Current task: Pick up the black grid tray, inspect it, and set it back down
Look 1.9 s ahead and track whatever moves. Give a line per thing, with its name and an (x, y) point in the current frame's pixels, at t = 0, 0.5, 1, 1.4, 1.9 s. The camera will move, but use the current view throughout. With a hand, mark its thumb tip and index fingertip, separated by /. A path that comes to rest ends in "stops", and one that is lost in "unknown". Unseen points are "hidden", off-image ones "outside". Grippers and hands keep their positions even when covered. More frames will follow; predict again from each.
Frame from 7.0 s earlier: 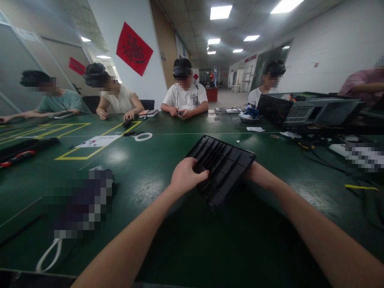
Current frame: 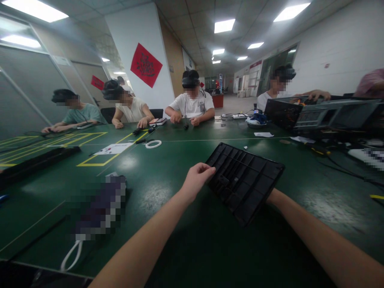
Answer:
black grid tray: (242, 182) (239, 185) (236, 182) (177, 156) (155, 158)
left hand: (214, 170)/(210, 172) (232, 192)/(218, 177) (228, 186)/(215, 172) (181, 159)/(169, 162) (164, 157)/(150, 159)

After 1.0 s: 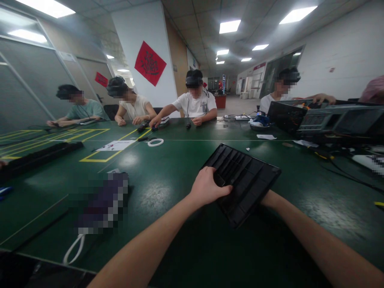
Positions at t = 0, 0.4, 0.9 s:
black grid tray: (238, 182) (179, 155) (157, 156)
left hand: (230, 186)/(217, 172) (183, 158)/(171, 160) (166, 156)/(152, 157)

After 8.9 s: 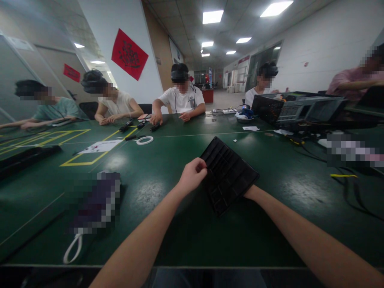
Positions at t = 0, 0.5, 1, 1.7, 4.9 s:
black grid tray: (227, 174) (226, 173) (225, 166) (156, 159) hidden
left hand: (205, 172)/(205, 170) (216, 178)/(209, 168) (212, 169)/(208, 163) (159, 161)/(149, 164) (216, 173)/(211, 174)

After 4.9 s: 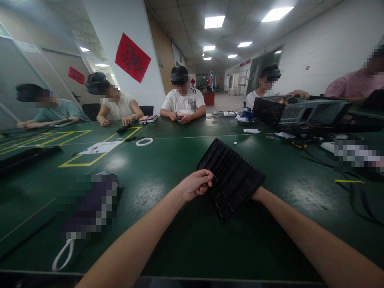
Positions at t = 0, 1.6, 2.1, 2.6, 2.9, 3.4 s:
black grid tray: hidden (231, 177) (231, 177) (227, 174) (171, 156) (157, 163)
small black device: hidden hidden hidden hidden (277, 155) (291, 163)
left hand: (215, 177)/(210, 177) (205, 176)/(205, 172) (221, 184)/(211, 170) (214, 175)/(204, 167) (172, 159)/(159, 161) (161, 159)/(146, 160)

